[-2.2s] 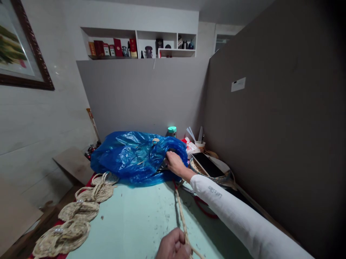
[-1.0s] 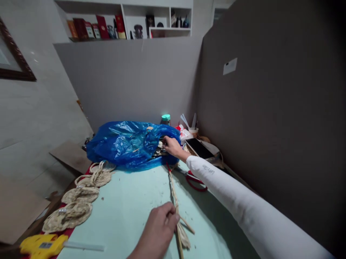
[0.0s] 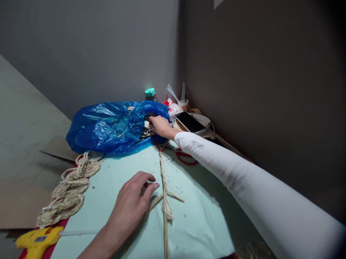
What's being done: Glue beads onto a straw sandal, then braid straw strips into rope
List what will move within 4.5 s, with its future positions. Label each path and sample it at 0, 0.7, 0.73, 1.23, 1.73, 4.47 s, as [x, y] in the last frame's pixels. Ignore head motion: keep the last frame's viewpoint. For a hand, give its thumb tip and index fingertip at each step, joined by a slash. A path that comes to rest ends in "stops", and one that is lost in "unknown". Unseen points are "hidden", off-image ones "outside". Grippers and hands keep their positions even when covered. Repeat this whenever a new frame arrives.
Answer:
pale straw strip: hidden hidden hidden hidden [142, 130] [142, 138]
left hand: [155, 182]/[157, 186] [138, 128]/[138, 120] [138, 128]/[138, 120] [139, 127]/[142, 128] [135, 132]/[140, 131] [141, 132]/[142, 133]
right hand: [153, 126]/[151, 124] [153, 127]/[150, 126] [153, 126]/[150, 126] [151, 128]/[148, 127] [146, 127]/[145, 131] unknown

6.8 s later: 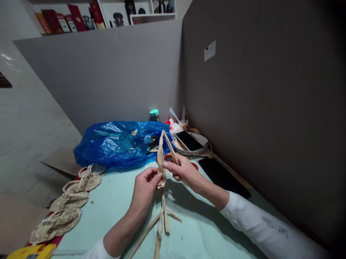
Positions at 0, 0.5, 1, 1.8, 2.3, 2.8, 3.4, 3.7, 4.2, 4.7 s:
pale straw strip: [161, 162] [181, 166] [219, 148] [190, 164] [182, 161] [163, 147] [165, 160] [166, 161] [169, 165] [169, 167]
bunch of tan straw strips: [170, 147] [200, 148] [254, 124] [209, 139] [211, 149] [216, 141] [203, 138] [211, 154] stops
left hand: [164, 173]/[164, 175] [181, 167]/[181, 171] [207, 189]/[214, 196] [195, 160]/[188, 158] [183, 160]/[179, 160] [159, 154]/[156, 156] [168, 161]/[166, 156] [169, 160]/[165, 160] [171, 164]/[168, 163] [173, 168]/[171, 166]
right hand: [165, 164]/[166, 165] [184, 158]/[188, 165] [224, 137]/[232, 145] [194, 157]/[195, 162] [198, 151]/[202, 154] [215, 148]/[212, 149] [211, 147]/[207, 145] [182, 156]/[181, 157] [171, 168]/[173, 171] [172, 172]/[174, 174]

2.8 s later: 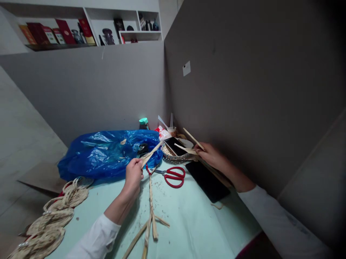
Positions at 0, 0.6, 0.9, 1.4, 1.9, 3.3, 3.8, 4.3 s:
pale straw strip: [151, 154] [152, 167] [153, 168] [155, 172] [156, 173] [142, 166] [138, 167] [135, 167]
bunch of tan straw strips: [195, 146] [187, 143] [200, 159] stops
left hand: [147, 161]/[144, 163] [154, 167]/[153, 163] [155, 167]/[152, 166] [157, 170]/[154, 170] [160, 173]/[158, 172] [147, 172]/[147, 171] unknown
right hand: [197, 152]/[195, 153] [195, 151]/[192, 149] [168, 162]/[167, 163] [158, 174]/[160, 177] [159, 178]/[161, 179] [168, 142]/[167, 144] unknown

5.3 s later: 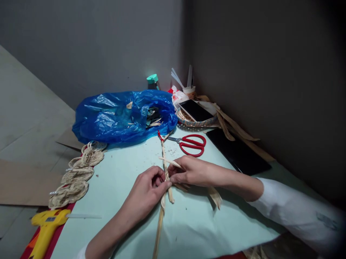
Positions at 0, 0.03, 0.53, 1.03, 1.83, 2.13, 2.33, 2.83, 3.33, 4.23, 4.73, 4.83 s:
braided straw rope: [165, 167] [165, 167] [163, 162] [163, 163] [165, 164] [164, 163] [162, 162] [161, 161] [156, 159] [158, 160] [159, 162] [159, 163]
pale straw strip: [181, 168] [181, 168] [177, 172] [180, 172] [183, 165] [183, 165] [182, 156] [169, 208] [164, 194] [219, 211] [223, 206] [221, 205]
left hand: [171, 181]/[164, 185] [171, 181]/[164, 185] [165, 172]/[168, 177] [169, 178]/[170, 177] [174, 182]/[173, 172] [169, 178]/[171, 170] [166, 176]/[169, 170] [165, 174]/[169, 171] [160, 172]/[164, 165] [162, 174]/[167, 166] [164, 175]/[168, 170] [162, 175]/[167, 169]
right hand: [173, 182]/[175, 184] [173, 182]/[175, 186] [169, 184]/[174, 193] [172, 186]/[185, 195] [177, 177]/[187, 186] [176, 177]/[186, 185] [172, 168]/[181, 170] [175, 217]/[194, 234] [170, 203]/[185, 205] [170, 190]/[174, 200] [170, 196]/[176, 200] [169, 190]/[178, 199]

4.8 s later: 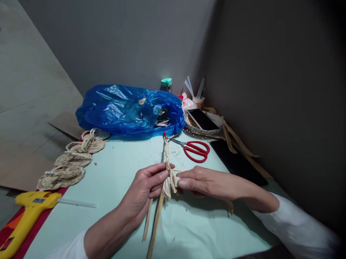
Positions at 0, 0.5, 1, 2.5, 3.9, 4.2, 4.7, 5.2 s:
pale straw strip: [229, 206] [238, 211] [233, 213] [216, 219] [227, 226] [229, 225] [228, 222] [238, 225]
right hand: [179, 186]/[183, 198] [178, 182]/[179, 195] [175, 186]/[173, 196] [177, 174]/[189, 186] [176, 176]/[191, 190] [175, 174]/[188, 190] [172, 178]/[182, 196] [185, 180]/[189, 194]

